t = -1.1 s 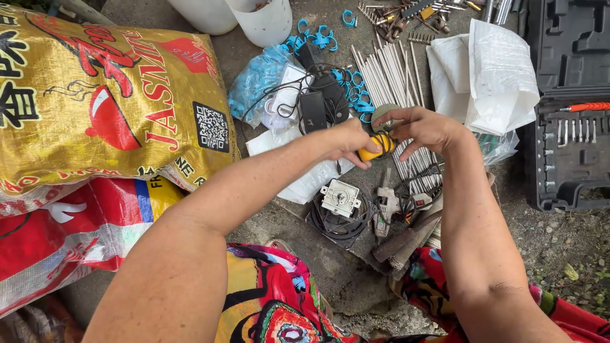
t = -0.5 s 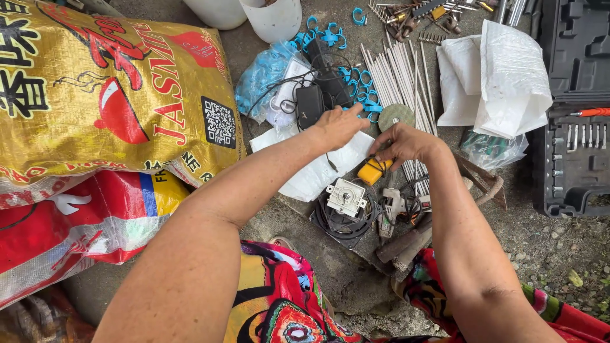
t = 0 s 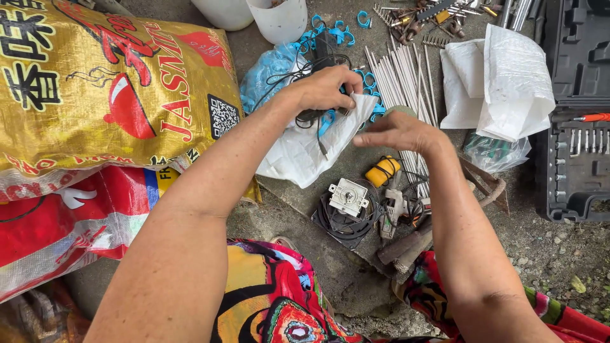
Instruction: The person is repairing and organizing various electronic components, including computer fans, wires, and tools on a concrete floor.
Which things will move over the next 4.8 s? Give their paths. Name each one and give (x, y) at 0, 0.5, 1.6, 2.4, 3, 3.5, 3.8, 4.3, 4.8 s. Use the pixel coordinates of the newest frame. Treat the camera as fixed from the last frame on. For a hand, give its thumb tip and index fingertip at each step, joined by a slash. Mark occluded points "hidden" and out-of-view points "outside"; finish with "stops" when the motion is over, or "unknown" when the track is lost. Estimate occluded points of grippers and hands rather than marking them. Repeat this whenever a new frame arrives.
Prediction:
white foam wrapping sheet: (313, 148) (388, 110) (448, 41) (531, 54) (494, 60) (515, 72) (499, 77) (471, 100) (471, 100)
pile of white foam pouches: (498, 83) (498, 83) (506, 83) (500, 80) (495, 78) (511, 83) (502, 86) (494, 95) (494, 95)
black power adapter with cord: (309, 113) (309, 113) (309, 113) (309, 113) (309, 113) (309, 113) (309, 113) (309, 113) (315, 96)
left hand: (350, 110)/(354, 99) (342, 106)/(345, 86) (396, 40)/(420, 21) (450, 32)/(448, 38) (476, 64)/(443, 44) (493, 71)/(449, 50) (476, 91)/(440, 58) (325, 94)/(336, 86) (298, 100)/(318, 77)
right hand: (358, 150)/(372, 142) (416, 85)/(414, 80) (467, 87)/(490, 68) (464, 77)/(468, 72) (493, 46)/(507, 62) (512, 57)/(543, 59) (497, 67)/(540, 49) (364, 105)/(370, 103) (317, 117)/(329, 92)

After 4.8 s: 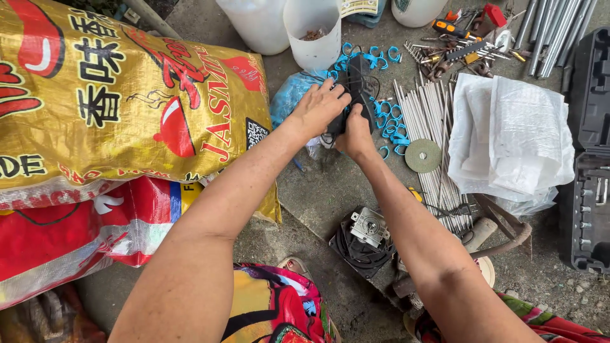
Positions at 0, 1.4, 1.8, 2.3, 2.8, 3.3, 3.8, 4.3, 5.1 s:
black power adapter with cord: (338, 119) (341, 11) (351, 80) (362, 0) (391, 80) (394, 86) (364, 91) (348, 177) (338, 183)
left hand: (322, 123)/(343, 102) (352, 11)/(344, 8) (336, 77)/(354, 54) (365, 25)/outside (371, 102)/(395, 69) (373, 99)/(400, 64) (357, 91)/(359, 72) (347, 176)/(336, 171) (339, 171)/(331, 169)
right hand: (339, 139)/(353, 116) (394, 56)/(375, 70) (380, 89)/(386, 95) (368, 73)/(361, 90) (427, 41)/(426, 47) (409, 57)/(421, 68) (383, 78)/(393, 80) (346, 159)/(345, 162) (350, 144)/(348, 130)

